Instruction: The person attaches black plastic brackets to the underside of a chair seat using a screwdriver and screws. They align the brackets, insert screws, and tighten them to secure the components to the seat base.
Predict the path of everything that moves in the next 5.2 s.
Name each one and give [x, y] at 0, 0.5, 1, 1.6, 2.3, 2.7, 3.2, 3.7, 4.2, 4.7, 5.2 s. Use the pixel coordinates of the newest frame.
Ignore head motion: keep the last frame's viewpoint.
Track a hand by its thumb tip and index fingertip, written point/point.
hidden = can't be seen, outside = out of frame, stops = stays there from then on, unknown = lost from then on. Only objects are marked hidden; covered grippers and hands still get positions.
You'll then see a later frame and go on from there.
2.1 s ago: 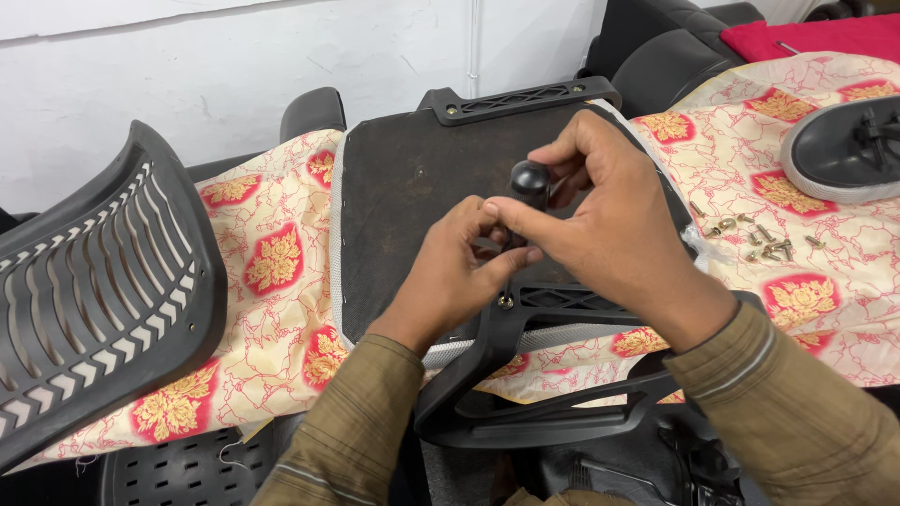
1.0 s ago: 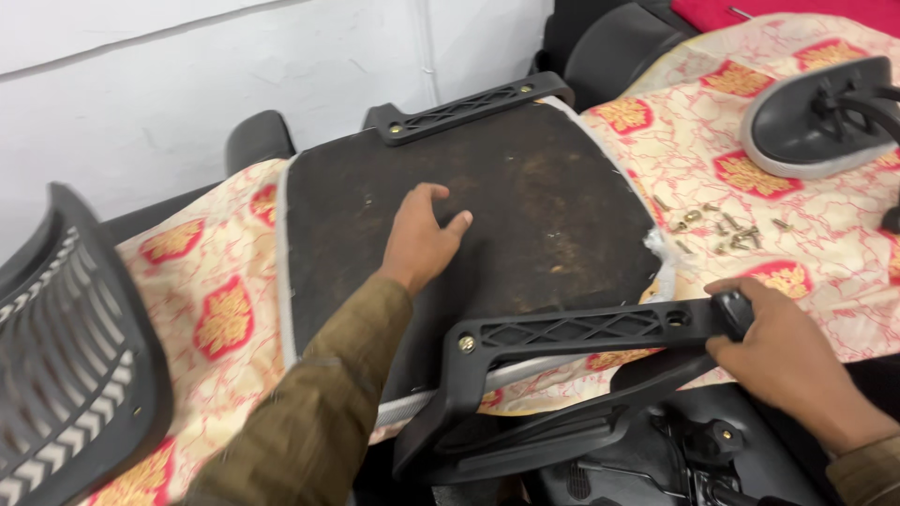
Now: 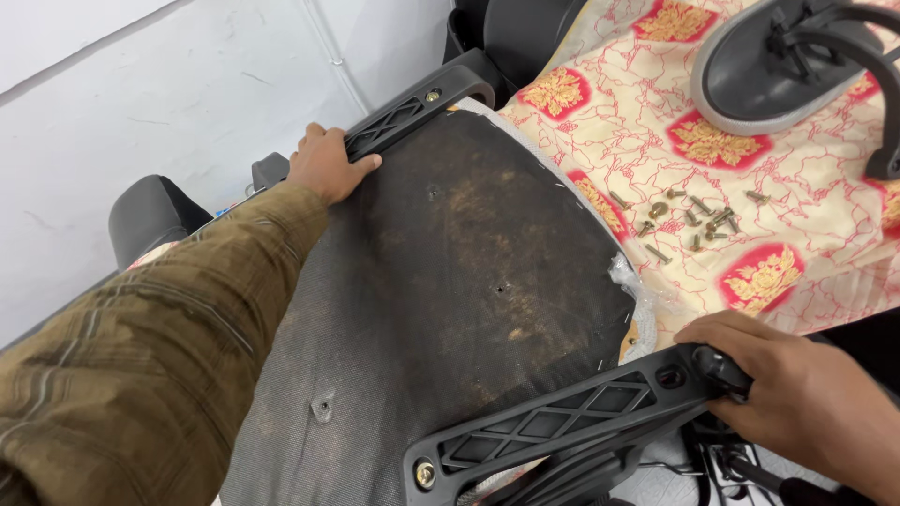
black-handled screwdriver: [721, 374] [719, 367] [725, 374] [704, 368] [687, 356] [689, 355] [706, 365] [722, 382] [704, 374] stops
chair seat with black underside: [401, 309] [409, 293] [418, 290] [404, 294] [389, 305] [401, 327] [404, 332] [407, 334] [399, 329] stops
black plastic armrest bracket: [548, 422] [545, 425] [571, 450] [566, 452] [542, 443] [536, 440] [539, 441] [544, 449] [538, 445] [537, 449] [535, 454]
left hand: [379, 162]/[342, 143] [370, 164]/[335, 151] [371, 162]/[333, 145] [382, 163]/[343, 144] [490, 282]/[465, 244] [614, 434]/[593, 365] [617, 442]/[601, 376] [627, 451]/[610, 386] [619, 444]/[603, 383] [622, 449]/[606, 384] [646, 449]/[623, 372]
right hand: [692, 400]/[685, 354] [691, 393]/[683, 349] [698, 393]/[679, 344] [680, 379]/[662, 336] [672, 384]/[658, 325] [664, 383]/[662, 326] [687, 394]/[677, 333] [699, 406]/[692, 343] [688, 399]/[677, 342] [696, 408]/[680, 350] [692, 409]/[679, 351]

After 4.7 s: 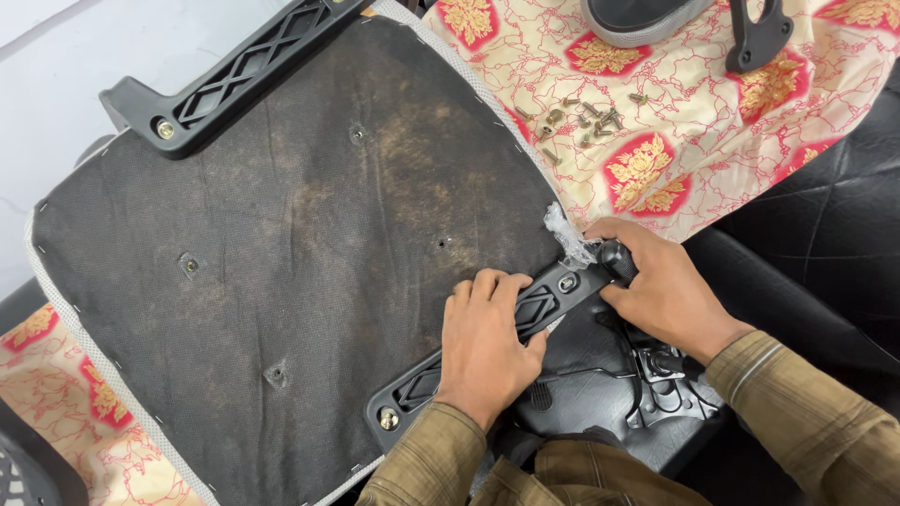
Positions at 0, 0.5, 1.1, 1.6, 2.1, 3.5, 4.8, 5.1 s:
black-handled screwdriver: [617, 263] [616, 261] [620, 120] [565, 96] [573, 89] [635, 309] [642, 314] [646, 325]
brass screw: hidden hidden hidden hidden [567, 118] [569, 292] [579, 290] [577, 285]
left hand: [545, 334]/[527, 279] [566, 330]/[541, 266] [577, 323]/[552, 264] [578, 321]/[552, 263] [582, 319]/[553, 262] [579, 312]/[567, 292] [579, 307]/[572, 297] [572, 321]/[554, 272]
right hand: [608, 288]/[593, 238] [606, 290]/[593, 239] [595, 140]/[614, 131] [553, 119]/[572, 108] [560, 105]/[565, 97] [589, 293]/[576, 288] [592, 297]/[586, 295] [596, 289]/[589, 289]

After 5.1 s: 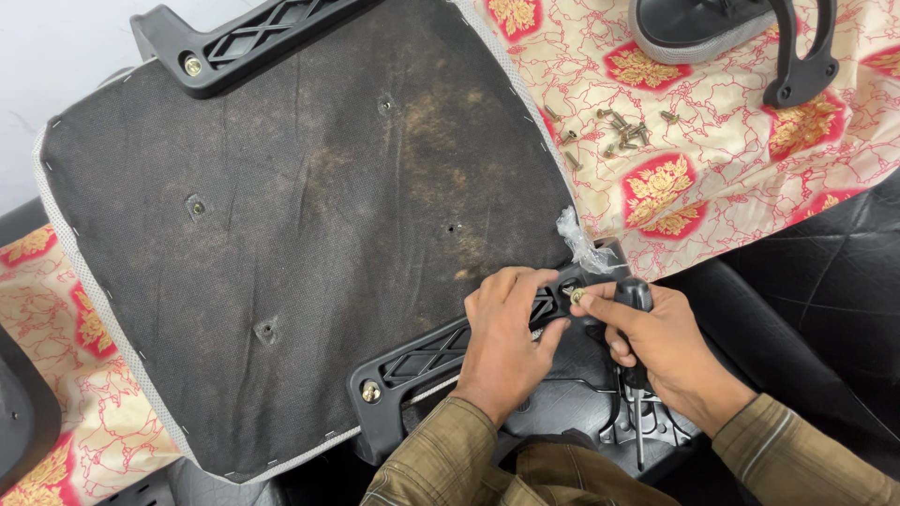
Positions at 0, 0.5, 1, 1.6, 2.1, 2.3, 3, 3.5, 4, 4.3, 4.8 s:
black-handled screwdriver: [636, 344] [626, 341] [629, 347] [662, 307] [665, 314] [668, 319] [664, 311] [619, 324] [609, 329] [612, 315] [603, 314]
black plastic armrest bracket: [461, 342] [459, 343] [455, 339] [445, 331] [438, 329] [445, 326] stops
brass screw: [575, 295] [566, 293] [569, 292] [547, 285] [548, 284] [553, 287] [550, 286] stops
left hand: [566, 328]/[556, 277] [566, 322]/[560, 283] [573, 304]/[568, 286] [561, 294]/[555, 284] [555, 297]/[551, 285] [556, 296]/[553, 284] [556, 295]/[553, 285] [556, 294]/[555, 281] stops
right hand: [593, 302]/[586, 301] [580, 298]/[578, 297] [581, 293]/[580, 297] [653, 292]/[645, 262] [680, 327]/[713, 271] [677, 330]/[711, 276] [678, 317]/[713, 262] [623, 340]/[649, 276] [648, 346]/[655, 272] [624, 312]/[656, 248] [626, 315]/[649, 245]

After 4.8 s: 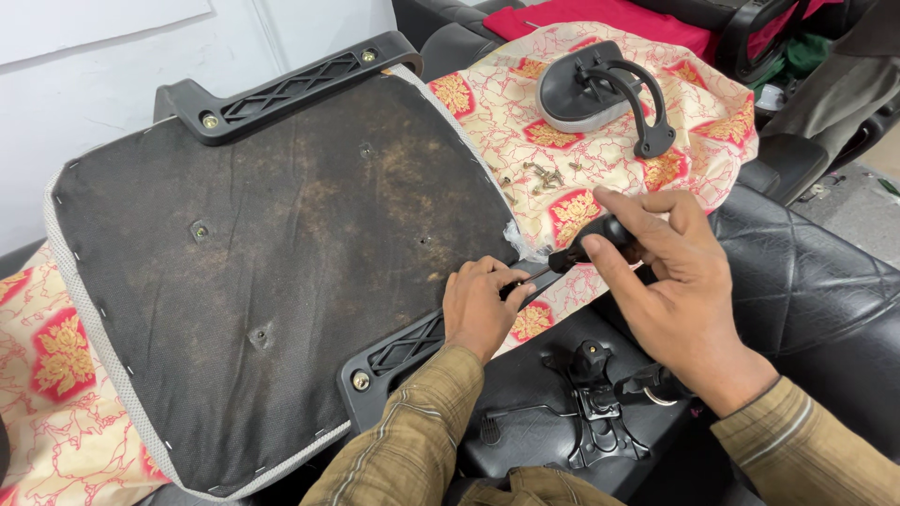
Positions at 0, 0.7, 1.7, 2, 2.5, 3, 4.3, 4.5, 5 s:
black-handled screwdriver: [577, 252] [562, 256] [504, 195] [528, 187] [536, 187] [541, 167] [615, 264] [606, 261] [561, 259]
right hand: [592, 248]/[598, 191] [569, 255]/[572, 210] [518, 207]/[526, 211] [529, 220]/[527, 221] [517, 214]/[538, 229] [536, 184]/[538, 187] [564, 281]/[585, 257] [557, 277]/[579, 245] [573, 283]/[568, 217]

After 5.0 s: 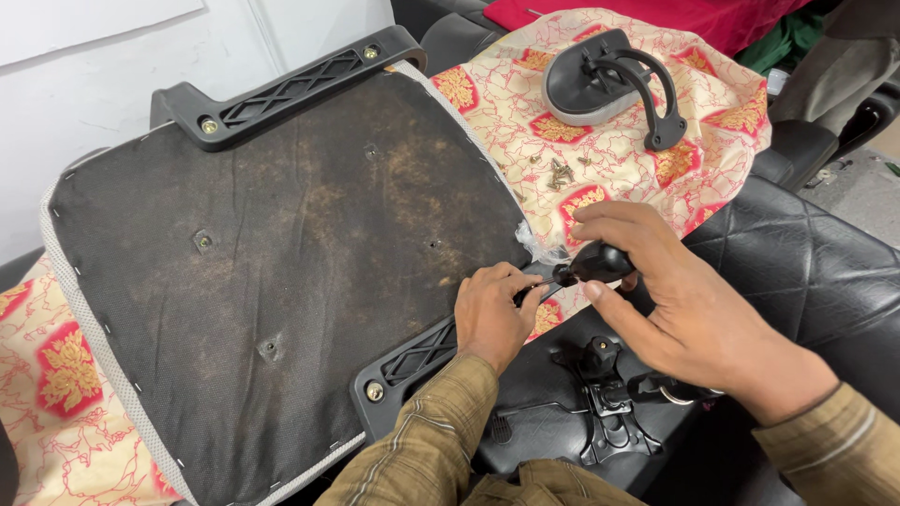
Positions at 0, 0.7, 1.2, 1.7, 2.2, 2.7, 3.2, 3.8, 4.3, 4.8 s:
black-handled screwdriver: [582, 268] [597, 240] [606, 257] [592, 260] [593, 243] [585, 236] [573, 243] [587, 233] [574, 224] [564, 208]
right hand: [594, 292]/[589, 223] [605, 245]/[606, 177] [613, 274]/[642, 220] [595, 284]/[599, 233] [608, 255]/[597, 185] [602, 229]/[599, 179] [600, 235]/[573, 178] [591, 216]/[601, 190] [578, 198]/[577, 170] [582, 202]/[560, 153]

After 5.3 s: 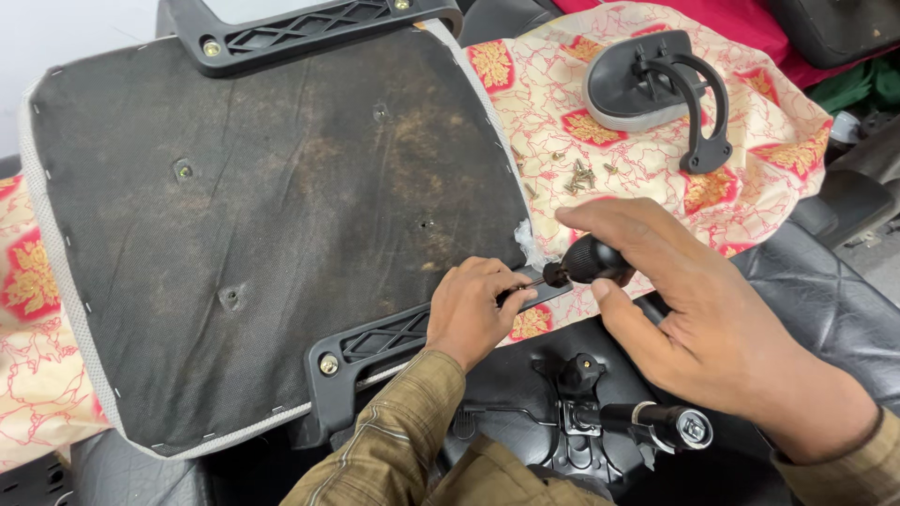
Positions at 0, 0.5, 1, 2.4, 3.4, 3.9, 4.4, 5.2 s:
black-handled screwdriver: [574, 266] [585, 247] [599, 252] [591, 249] [622, 305] [606, 278] [638, 286] [609, 295]
right hand: [593, 292]/[572, 219] [581, 251]/[617, 216] [630, 268]/[616, 192] [612, 272]/[594, 205] [628, 325]/[614, 264] [612, 287]/[637, 254] [654, 299]/[647, 252] [622, 315]/[615, 241]

